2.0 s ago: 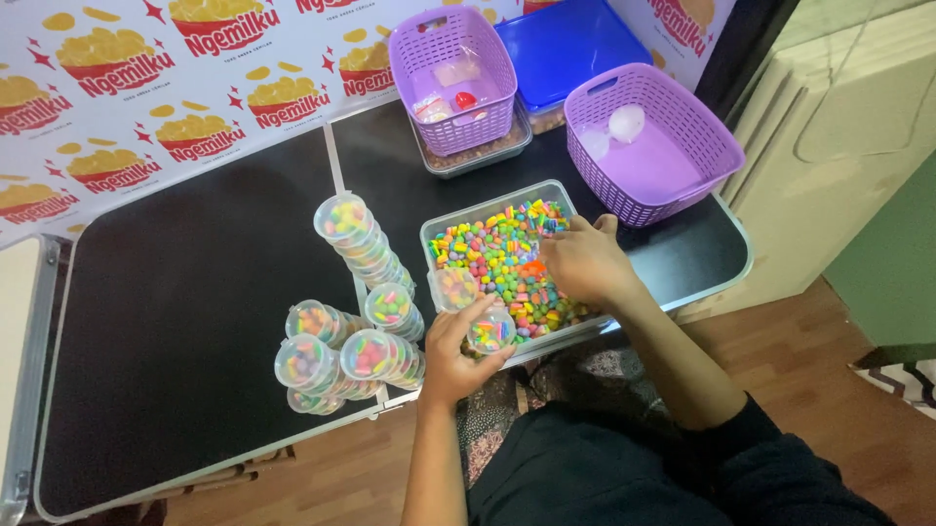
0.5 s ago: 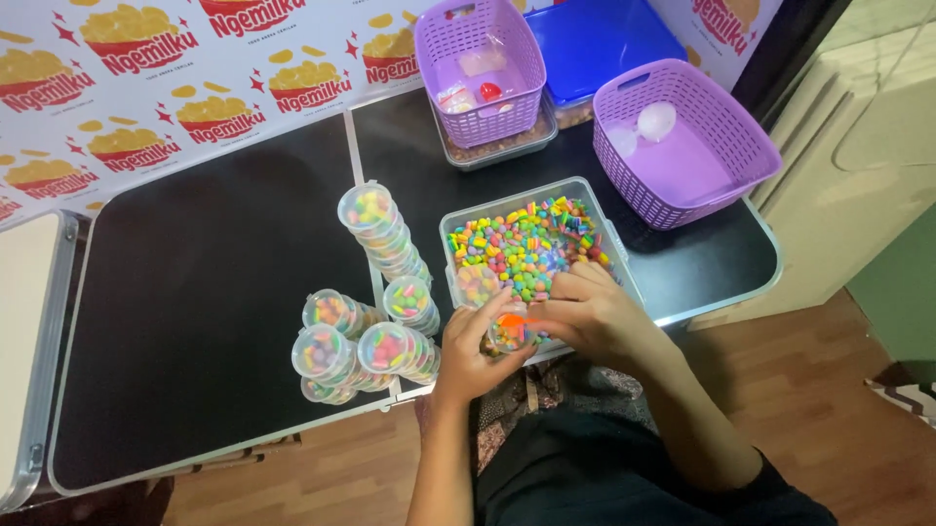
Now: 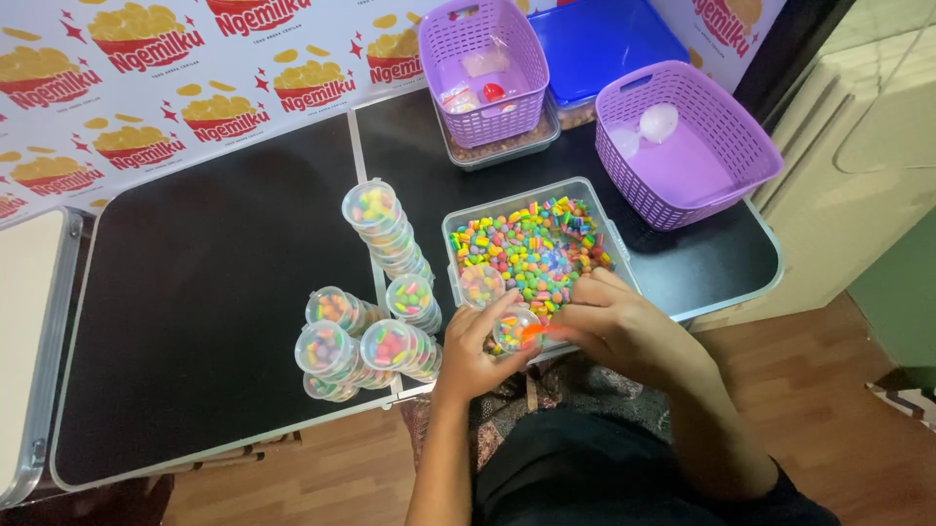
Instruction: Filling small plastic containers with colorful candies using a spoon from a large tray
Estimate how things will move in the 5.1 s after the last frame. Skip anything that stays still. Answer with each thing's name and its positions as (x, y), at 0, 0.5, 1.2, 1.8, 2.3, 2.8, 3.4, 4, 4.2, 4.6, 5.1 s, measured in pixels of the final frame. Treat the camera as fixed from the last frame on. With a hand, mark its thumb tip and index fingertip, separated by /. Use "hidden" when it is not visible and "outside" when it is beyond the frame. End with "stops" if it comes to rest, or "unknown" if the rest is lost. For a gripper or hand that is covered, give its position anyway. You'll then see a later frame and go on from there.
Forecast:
orange plastic spoon: (532, 332) (564, 240) (558, 255) (553, 260) (547, 253) (548, 261) (558, 247) (591, 261) (593, 279) (593, 282) (590, 289)
right hand: (552, 339)/(565, 335) (582, 240)/(593, 252) (568, 253)/(576, 251) (570, 246)/(579, 254) (563, 247)/(573, 253) (564, 252)/(579, 251) (538, 263)/(563, 250) (570, 274)/(586, 262) (576, 290)/(600, 287) (572, 289)/(597, 294) (578, 288)/(602, 296)

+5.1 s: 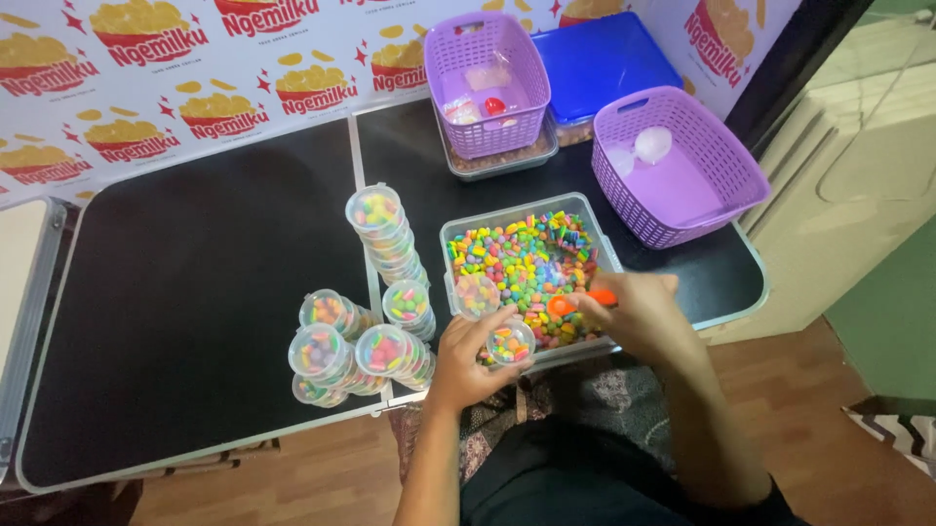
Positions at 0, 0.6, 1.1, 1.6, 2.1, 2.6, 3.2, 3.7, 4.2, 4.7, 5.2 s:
orange plastic spoon: (584, 301) (544, 324) (576, 292) (558, 305) (568, 302) (529, 316) (525, 327) (518, 333) (514, 335) (567, 291) (592, 296)
small clear lidded plastic cup: (509, 343) (507, 346) (504, 340) (505, 340) (504, 342) (505, 340) (507, 340) (506, 340) (504, 340) (505, 339) (526, 362)
left hand: (533, 363)/(515, 308) (532, 356)/(514, 302) (529, 358)/(510, 305) (529, 360)/(511, 306) (530, 354)/(507, 302) (530, 351)/(500, 294) (531, 349)/(504, 292) (532, 351)/(503, 294) (532, 351)/(503, 294) (531, 356)/(501, 297) (548, 378)/(541, 342)
right hand: (573, 299)/(596, 308) (541, 333)/(558, 331) (581, 295)/(578, 288) (570, 306)/(577, 312) (571, 295)/(578, 316) (541, 323)/(543, 323) (537, 338)/(541, 333) (529, 339)/(534, 338) (529, 343)/(536, 340) (571, 308)/(569, 301) (536, 337)/(537, 265)

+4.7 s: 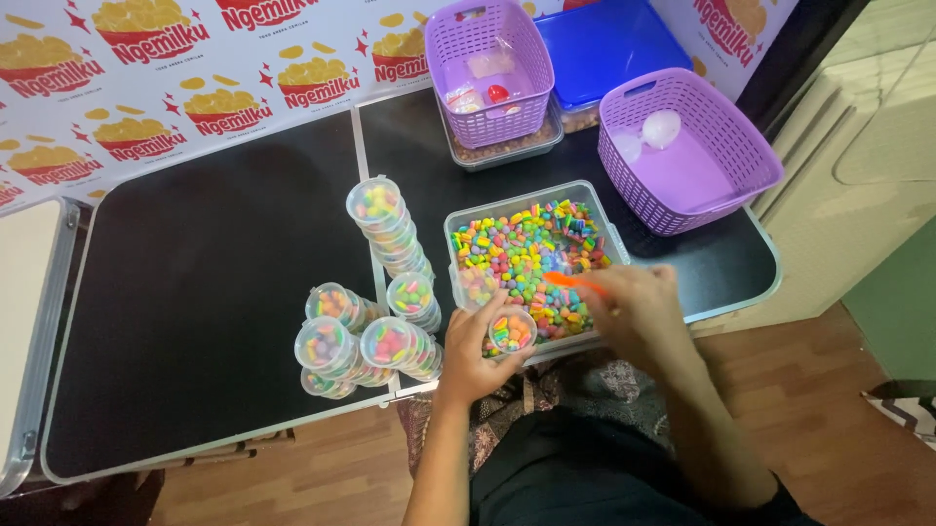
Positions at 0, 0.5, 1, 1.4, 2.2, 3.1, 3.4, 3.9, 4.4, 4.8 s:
orange plastic spoon: (572, 282) (595, 289) stops
small clear lidded plastic cup: (510, 332) (533, 354) (513, 358) (528, 378) (498, 415) (301, 290) (311, 305) stops
small clear lidded plastic cup: (660, 129) (660, 129) (660, 129) (660, 129) (660, 129) (660, 129) (660, 129) (660, 129) (660, 118) (661, 109)
left hand: (536, 348)/(505, 289) (553, 370)/(546, 334) (520, 387)/(513, 337) (520, 386)/(515, 361) (524, 429)/(501, 418) (305, 298)/(286, 307) (307, 297)/(299, 282) (236, 321)/(239, 323) unknown
right hand: (576, 299)/(573, 292) (539, 329)/(540, 257) (518, 385)/(518, 359) (532, 396)/(526, 362) (516, 424)/(511, 408) (534, 363)/(527, 338) (541, 356)/(533, 339) (588, 311)/(599, 308) (662, 157)/(650, 144) (659, 140)/(662, 144)

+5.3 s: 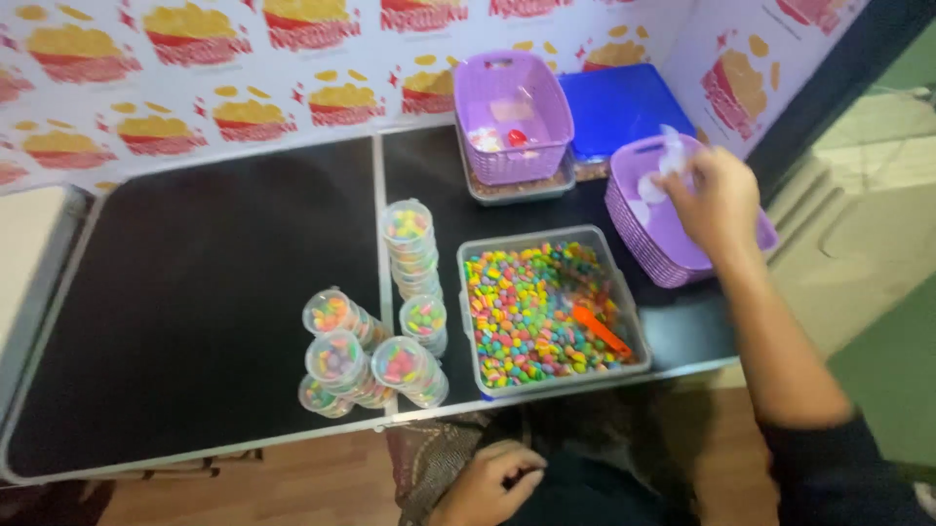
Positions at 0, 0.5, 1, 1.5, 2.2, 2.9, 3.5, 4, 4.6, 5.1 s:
orange plastic spoon: (600, 330) (600, 330) (600, 330) (601, 329) (594, 326) (589, 318) (575, 324) (566, 335) (570, 332) (549, 353)
small clear lidded plastic cup: (674, 158) (551, 396) (554, 368) (537, 344) (512, 360) stops
left hand: (540, 466)/(547, 461) (553, 390)/(550, 342) (564, 392)/(578, 361) (547, 362)/(535, 312) (527, 370)/(506, 333) (532, 382)/(508, 344) (533, 378)/(510, 337) (523, 379)/(502, 332) (530, 378)/(505, 331) (539, 380)/(500, 327)
right hand: (654, 184)/(684, 188) (546, 386)/(539, 365) (558, 387)/(554, 374) (602, 347)/(615, 336) (611, 345)/(612, 340) (604, 333)/(607, 330) (576, 326)/(573, 322) (571, 332)/(573, 332) (572, 322)/(584, 339) (549, 364)/(555, 356)

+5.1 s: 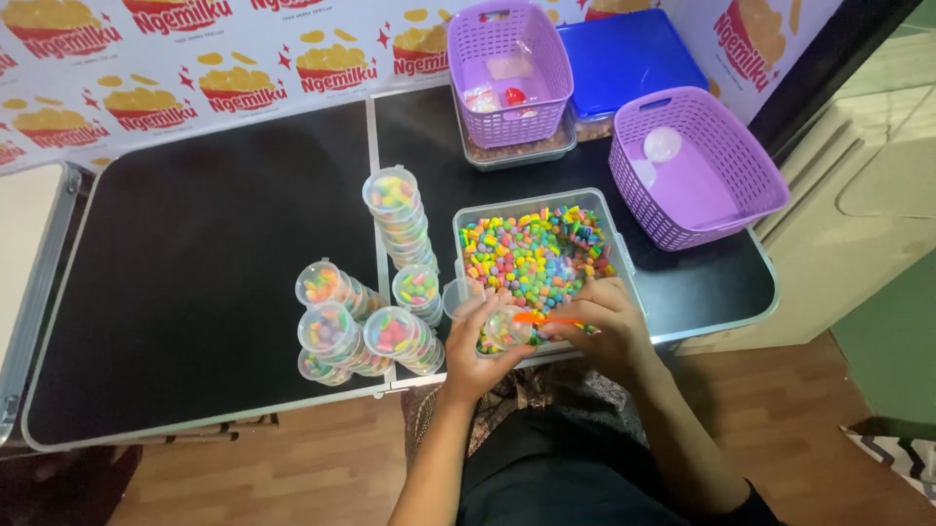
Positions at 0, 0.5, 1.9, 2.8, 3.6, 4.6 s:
orange plastic spoon: (544, 319) (571, 288) (561, 301) (546, 307) (522, 334) (572, 296)
right hand: (544, 329)/(550, 321) (574, 292)/(574, 289) (562, 288)/(570, 297) (556, 295)/(558, 314) (528, 337)/(523, 332) (570, 298)/(569, 292)

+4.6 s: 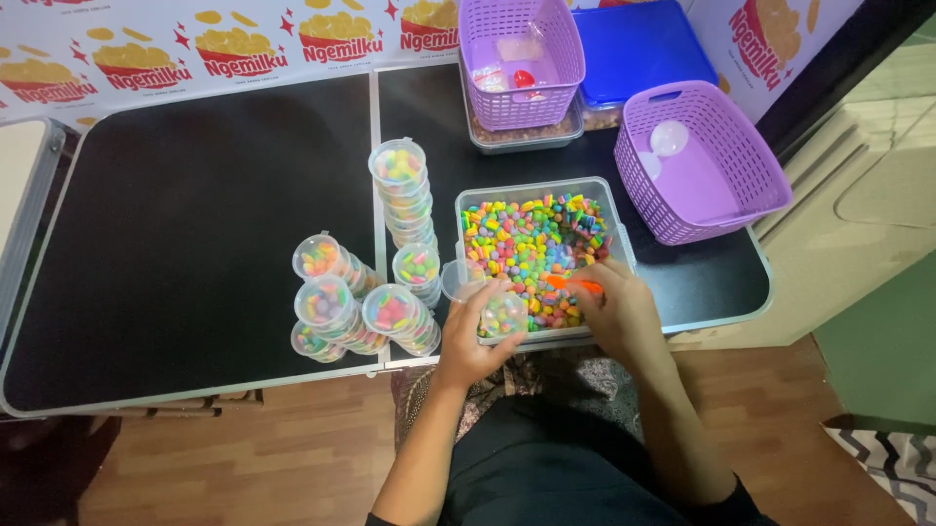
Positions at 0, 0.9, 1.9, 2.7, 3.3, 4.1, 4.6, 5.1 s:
orange plastic spoon: (573, 285) (543, 293) (563, 265) (531, 246) (543, 240) (572, 252) (530, 299) (507, 306)
right hand: (572, 287)/(571, 281) (552, 293)/(549, 288) (575, 270)/(567, 266) (543, 248)/(549, 260) (540, 242)/(541, 250) (581, 230)/(599, 252) (519, 297)/(518, 287) (497, 291)/(503, 282)

